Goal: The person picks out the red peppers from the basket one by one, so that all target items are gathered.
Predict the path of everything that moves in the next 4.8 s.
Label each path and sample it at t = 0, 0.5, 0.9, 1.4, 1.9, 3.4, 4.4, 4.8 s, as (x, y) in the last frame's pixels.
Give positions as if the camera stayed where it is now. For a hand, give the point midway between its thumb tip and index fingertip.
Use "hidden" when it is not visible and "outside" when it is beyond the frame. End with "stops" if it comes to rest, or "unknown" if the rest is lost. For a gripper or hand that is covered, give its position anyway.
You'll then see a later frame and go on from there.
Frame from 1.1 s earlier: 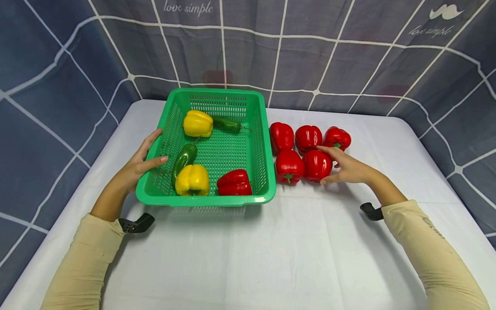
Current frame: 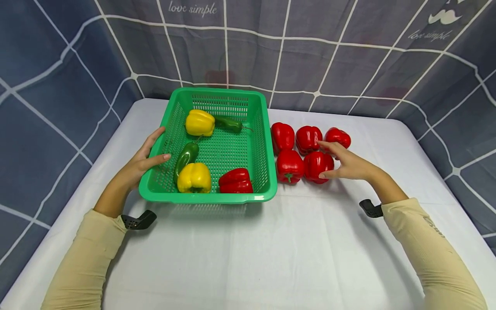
red bell pepper: (236, 182) (236, 182) (236, 182) (236, 182) (236, 182) (230, 175) (227, 174) (225, 173)
right hand: (319, 159) (302, 154) (283, 148) (259, 150) (241, 161) (225, 161) (219, 173) (219, 174)

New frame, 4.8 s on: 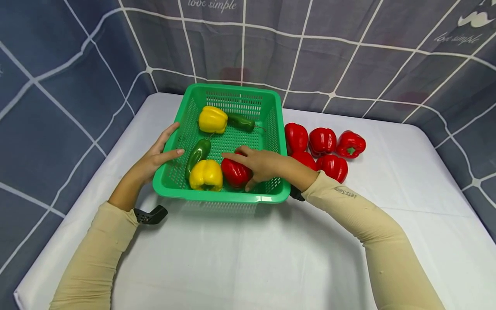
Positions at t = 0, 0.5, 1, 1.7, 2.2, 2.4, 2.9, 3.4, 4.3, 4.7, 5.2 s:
red bell pepper: (236, 172) (237, 171) (237, 165) (248, 157) (260, 152) (264, 151) (276, 147) (289, 142) (312, 145) (330, 145) (343, 148)
right hand: (230, 173) (231, 172) (234, 164) (246, 157) (259, 151) (263, 151) (274, 145) (288, 139) (315, 143) (332, 143) (345, 147)

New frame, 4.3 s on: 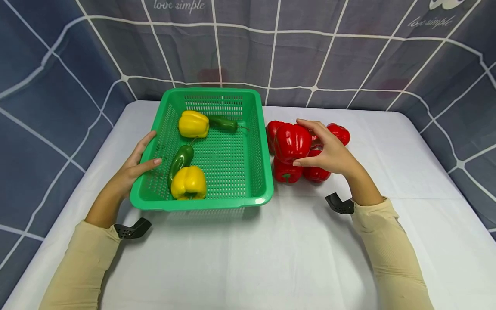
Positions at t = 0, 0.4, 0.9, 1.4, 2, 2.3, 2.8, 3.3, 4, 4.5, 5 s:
red bell pepper: (292, 143) (310, 141) (324, 143) (341, 149) (348, 155) (351, 156) (352, 158) (353, 158) (349, 159) (347, 162) (346, 162)
right hand: (295, 140) (312, 139) (326, 141) (343, 148) (350, 153) (354, 154) (355, 156) (356, 157) (352, 158) (350, 161) (349, 162)

